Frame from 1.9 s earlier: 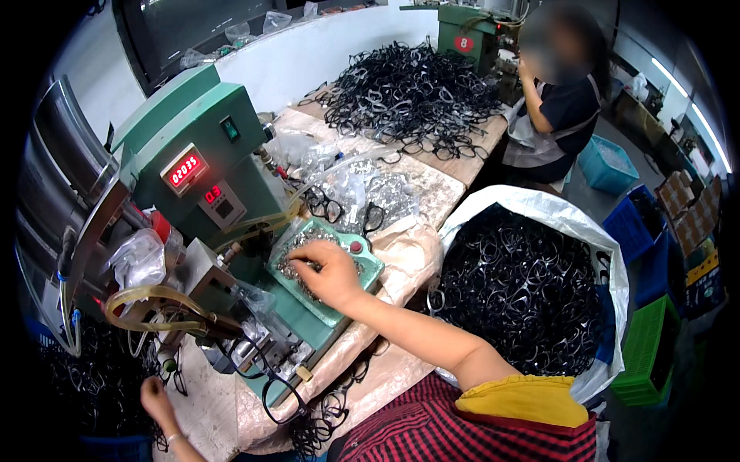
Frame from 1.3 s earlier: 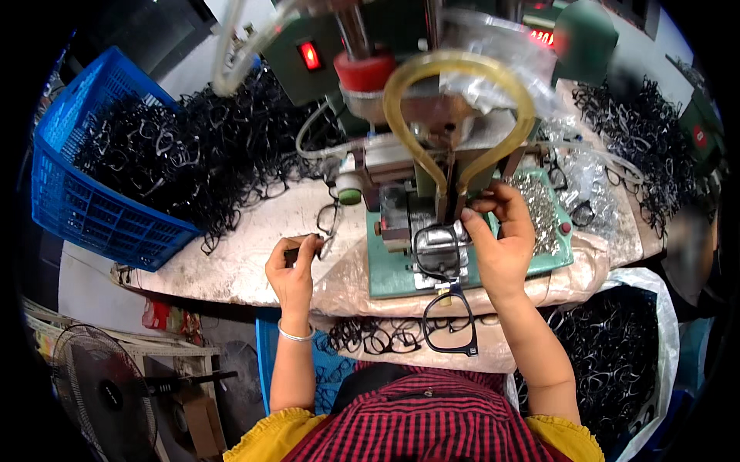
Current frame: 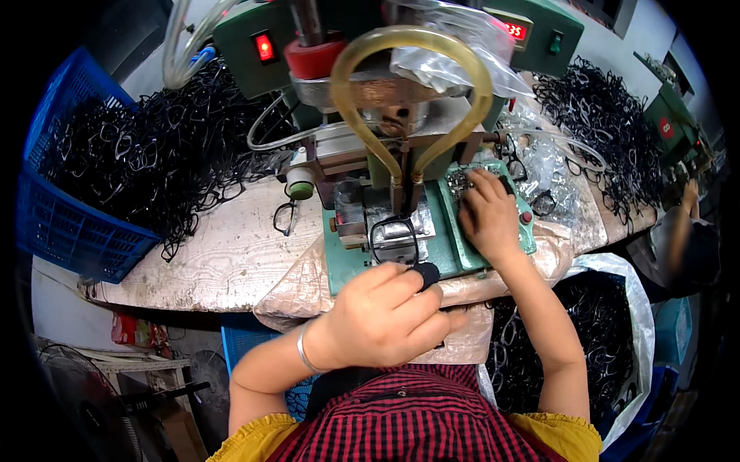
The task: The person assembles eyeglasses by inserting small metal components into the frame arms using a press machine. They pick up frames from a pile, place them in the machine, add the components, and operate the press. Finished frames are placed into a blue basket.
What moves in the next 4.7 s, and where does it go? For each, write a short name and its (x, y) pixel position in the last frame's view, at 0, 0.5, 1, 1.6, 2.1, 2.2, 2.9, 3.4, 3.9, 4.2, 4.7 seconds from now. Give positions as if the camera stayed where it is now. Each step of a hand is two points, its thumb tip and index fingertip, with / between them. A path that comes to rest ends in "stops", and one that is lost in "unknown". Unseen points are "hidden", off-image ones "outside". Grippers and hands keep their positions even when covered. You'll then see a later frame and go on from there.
black eyeglass frame: (400, 261) (408, 282) (408, 282) (408, 282) hidden hidden hidden hidden hidden hidden hidden
black eyeglass frame: hidden hidden hidden (225, 231) (259, 173) (310, 222) (410, 281) (407, 287) stops
black eyeglass frame: hidden hidden hidden hidden hidden hidden hidden hidden (237, 209) (260, 224) (230, 205)
left hand: (447, 322)/(424, 316) (298, 191)/(281, 198) (236, 192)/(228, 194) (211, 218)/(221, 220) (309, 205)/(293, 185) (356, 263)/(345, 249) (405, 297)/(423, 282) (202, 244)/(193, 234) (250, 221)/(244, 215) (261, 217)/(257, 207) (213, 175)/(260, 168)
right hand: (469, 209)/(471, 201) (488, 204)/(492, 195) (508, 212)/(508, 204) (442, 196)/(440, 185) (418, 217)/(446, 165) (430, 237)/(441, 177) (473, 210)/(473, 200) (484, 196)/(484, 190) (519, 249)/(518, 241) (431, 199)/(439, 176) (409, 211)/(428, 170)

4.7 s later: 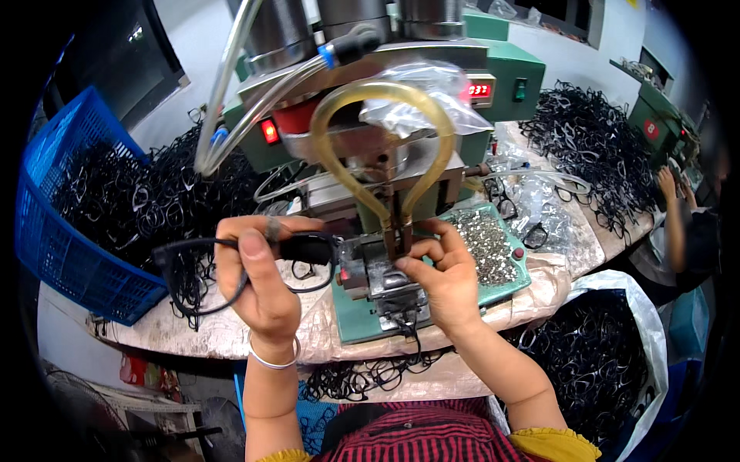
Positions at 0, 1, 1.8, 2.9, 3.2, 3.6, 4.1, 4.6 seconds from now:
black eyeglass frame: (245, 266) (422, 318) (447, 316) hidden hidden hidden hidden hidden
black eyeglass frame: hidden (241, 303) (241, 303) (269, 234) (271, 232) (275, 226) (407, 321) (412, 329)
left hand: (238, 247)/(273, 240) (418, 301)/(433, 320) (212, 319)/(204, 314) (253, 253)/(263, 239) (260, 244)/(268, 229) (259, 239)/(268, 227) (399, 339)/(409, 332) (405, 347)/(413, 335)
right hand: (402, 264)/(417, 226) (451, 235)/(450, 226) (500, 253)/(501, 244) (401, 262)/(425, 223) (402, 261)/(426, 224) (406, 267)/(428, 222) (496, 277)/(502, 270) (475, 251)/(474, 238)

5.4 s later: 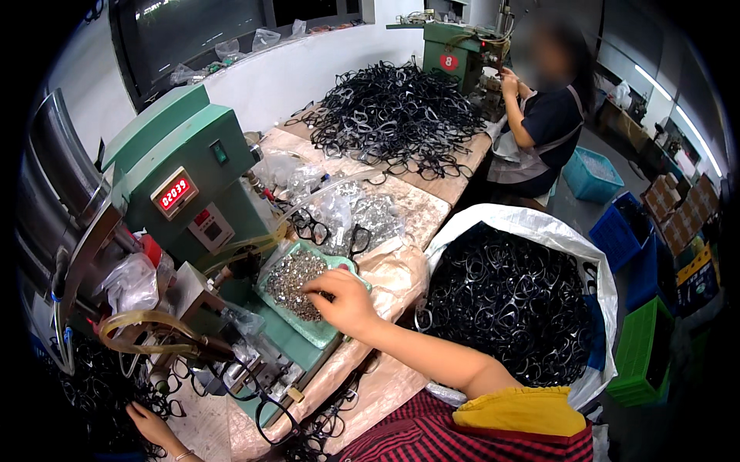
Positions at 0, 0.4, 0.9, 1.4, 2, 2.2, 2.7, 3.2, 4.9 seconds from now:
black eyeglass frame: hidden hidden (154, 423) (252, 398) (263, 396) (263, 397) (263, 397) (263, 397) hidden
black eyeglass frame: hidden hidden hidden (186, 381) (186, 381) (186, 381) (186, 381) (184, 396) (265, 398)
left hand: (138, 404)/(132, 404) (147, 395)/(144, 393) (156, 421)/(145, 411) (273, 411)/(268, 402) (288, 419)/(273, 406) (209, 443)/(198, 439) (186, 390)/(183, 387) (163, 406)/(181, 403) (208, 392)/(190, 388)
right hand: (314, 297)/(311, 289) (258, 329)/(253, 319) (235, 347)/(229, 314) (318, 297)/(310, 285) (287, 293)/(279, 287) (342, 268)/(339, 263) (350, 284)/(347, 276) (249, 324)/(243, 299) (333, 257)/(330, 251)

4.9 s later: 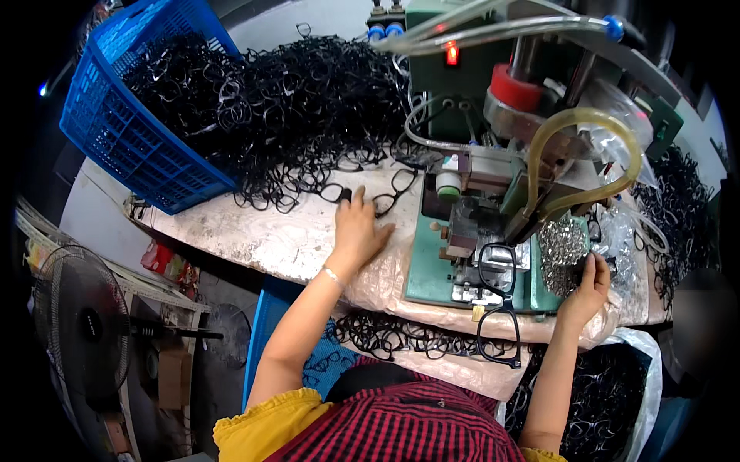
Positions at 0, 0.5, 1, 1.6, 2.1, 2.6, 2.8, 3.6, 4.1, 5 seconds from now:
black eyeglass frame: hidden hidden (341, 188) (361, 194) (503, 283) (499, 300) (499, 300) (499, 300) (499, 300) hidden
black eyeglass frame: hidden hidden hidden hidden (362, 199) (362, 199) (362, 199) (371, 198) (437, 211) (499, 289)
left hand: (385, 219)/(373, 199) (282, 193)/(272, 197) (338, 202)/(332, 202) (370, 188)/(369, 190) (510, 355)/(492, 346) (436, 307)/(435, 288) (356, 231)/(353, 220) (355, 185)/(353, 184) (432, 199)/(421, 224) (528, 348)/(516, 339)
right hand: (591, 258)/(592, 252) (579, 281)/(581, 272) (520, 235)/(541, 210) (536, 286)/(549, 256) (572, 251)/(577, 249) (579, 271)/(579, 263) (582, 273)/(580, 264) (549, 263)/(554, 250) (517, 239)/(540, 206) (551, 257)/(555, 249)

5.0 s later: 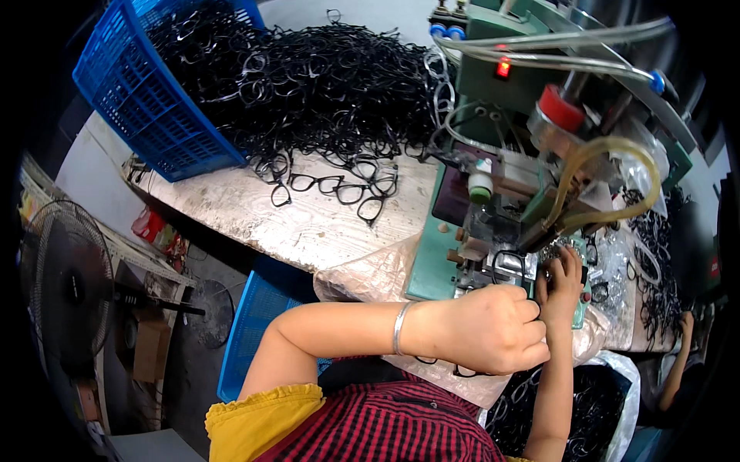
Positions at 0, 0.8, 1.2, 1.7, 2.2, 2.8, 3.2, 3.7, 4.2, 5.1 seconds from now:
black eyeglass frame: hidden hidden (324, 180) (422, 216) (512, 280) (506, 308) (506, 308) (506, 308) (506, 308) hidden
black eyeglass frame: hidden hidden hidden hidden hidden hidden hidden hidden (331, 199) (493, 306)
left hand: (527, 355)/(518, 345) (292, 172)/(284, 174) (332, 177)/(321, 177) (416, 181)/(418, 216) (513, 356)/(500, 334) (456, 326)/(452, 294) (324, 183)/(336, 170) (311, 179)/(308, 180) (331, 200)/(341, 188) (480, 331)/(507, 323)
right hand: (550, 274)/(555, 267) (566, 277)/(569, 269) (562, 290)/(566, 281) (528, 251)/(552, 224) (559, 281)/(567, 275) (573, 271)/(573, 262) (568, 257)/(570, 250) (570, 315)/(574, 308) (529, 252)/(553, 231) (557, 275)/(562, 271)

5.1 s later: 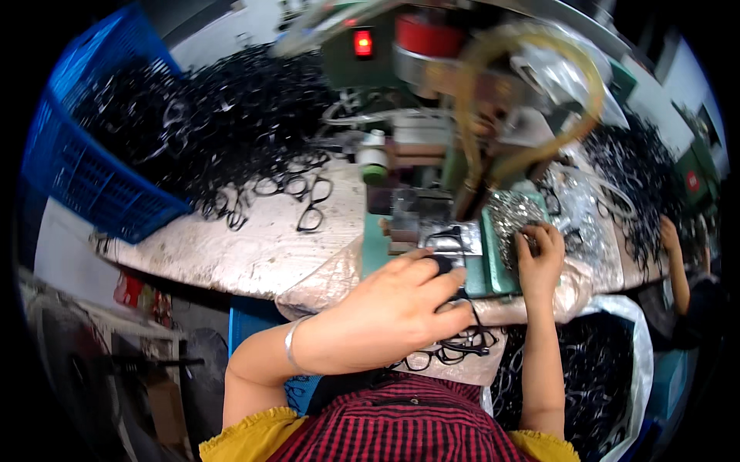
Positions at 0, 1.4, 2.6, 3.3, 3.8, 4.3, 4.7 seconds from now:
black eyeglass frame: hidden (251, 200) (455, 293) (454, 294) (454, 294) (454, 294) hidden
black eyeglass frame: hidden hidden (304, 225) (316, 212) (301, 198) (315, 200) (457, 279)
left hand: (432, 324)/(459, 309) (254, 212)/(255, 203) (441, 307)/(459, 295) (305, 211)/(304, 204) (299, 202)/(295, 202) (285, 200)/(289, 186) (427, 302)/(437, 295)
right hand: (520, 237)/(525, 232) (523, 259)/(525, 250) (512, 227)/(516, 221) (553, 220)/(546, 210) (540, 268)/(543, 259) (468, 225)/(487, 194) (492, 244)/(496, 217)

